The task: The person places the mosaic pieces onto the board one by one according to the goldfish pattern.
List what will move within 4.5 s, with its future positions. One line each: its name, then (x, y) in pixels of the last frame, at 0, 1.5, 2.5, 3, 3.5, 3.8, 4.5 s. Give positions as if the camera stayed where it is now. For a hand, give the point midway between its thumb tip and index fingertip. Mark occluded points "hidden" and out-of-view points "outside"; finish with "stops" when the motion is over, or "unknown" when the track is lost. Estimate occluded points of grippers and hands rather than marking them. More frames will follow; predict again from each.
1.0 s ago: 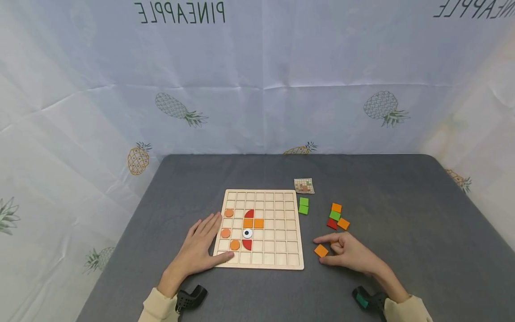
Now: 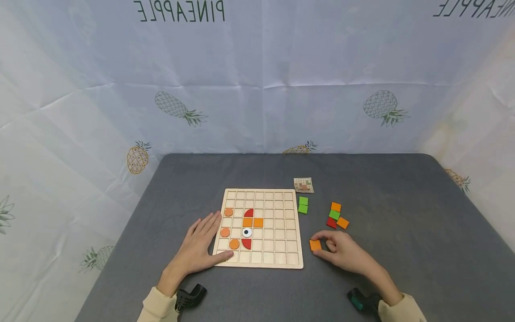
orange square tile: (315, 245) (271, 217) (259, 233) stops
right hand: (313, 251) (266, 223) (254, 238) (254, 237) (256, 237) (256, 236) (268, 227)

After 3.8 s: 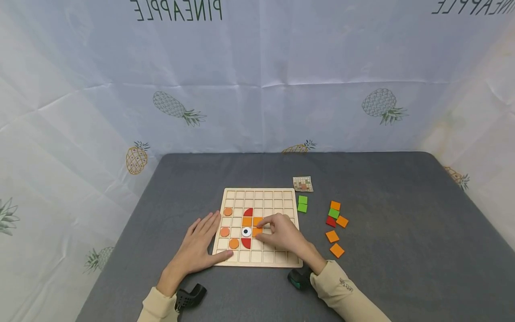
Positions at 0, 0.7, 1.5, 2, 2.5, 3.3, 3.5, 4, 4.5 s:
orange square tile: (332, 236) (332, 236) (332, 236) (332, 236) (331, 237) (327, 233) (325, 233) (319, 229) (316, 227)
right hand: (255, 236) (267, 227) (320, 224) (330, 235) (332, 240) (326, 241) (324, 239) (318, 235) (314, 233)

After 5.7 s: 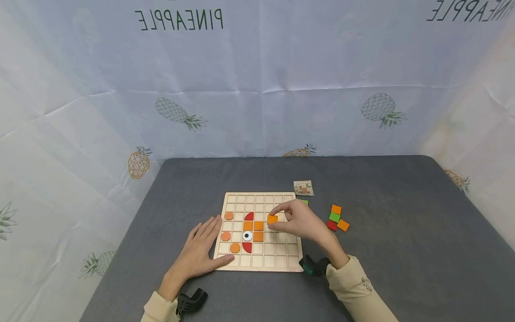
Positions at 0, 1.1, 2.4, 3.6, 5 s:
orange square tile: (272, 219) (257, 245) stops
right hand: (268, 226) (253, 252) (255, 254) (306, 205) (341, 211)

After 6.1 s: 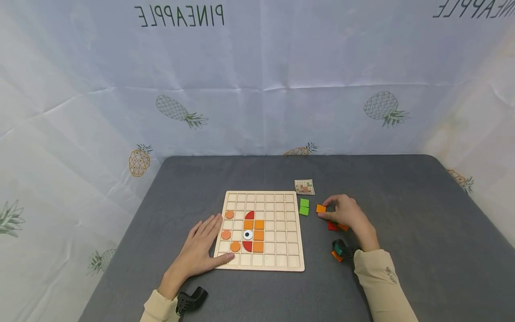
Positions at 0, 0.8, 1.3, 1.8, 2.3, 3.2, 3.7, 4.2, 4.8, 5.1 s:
orange square tile: (321, 208) (310, 204) (283, 205) (268, 214) (271, 218) (271, 224) stops
right hand: (323, 213) (310, 208) (282, 211) (267, 219) (270, 224) (270, 230) (269, 231) (270, 230) (271, 227) (276, 226)

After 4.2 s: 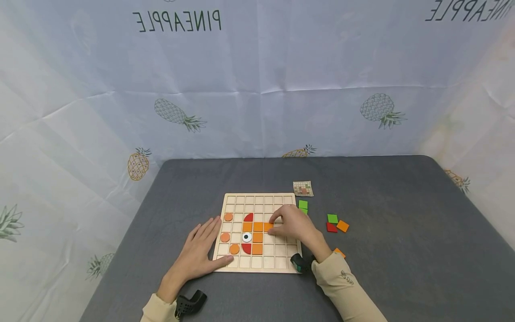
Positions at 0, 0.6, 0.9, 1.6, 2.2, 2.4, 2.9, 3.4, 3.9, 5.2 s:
orange square tile: (340, 253) (340, 253) (340, 253) (340, 253) (340, 253) (337, 256) (327, 244) (326, 242) (324, 239) (298, 218)
right hand: (269, 232) (270, 229) (275, 228) (320, 237) (333, 262) (335, 263) (326, 252) (324, 249) (323, 245) (297, 225)

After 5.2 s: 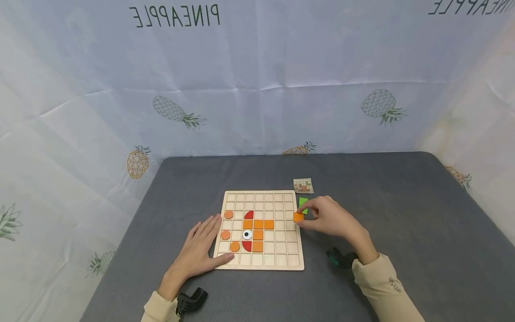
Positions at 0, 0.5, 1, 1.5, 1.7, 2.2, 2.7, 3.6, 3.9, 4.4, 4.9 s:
orange square tile: (299, 216) (280, 214) (272, 226) (267, 234) stops
right hand: (298, 223) (279, 220) (270, 232) (265, 239) (266, 240) (267, 240) (267, 241) (270, 237) (287, 232) (321, 217) (343, 221)

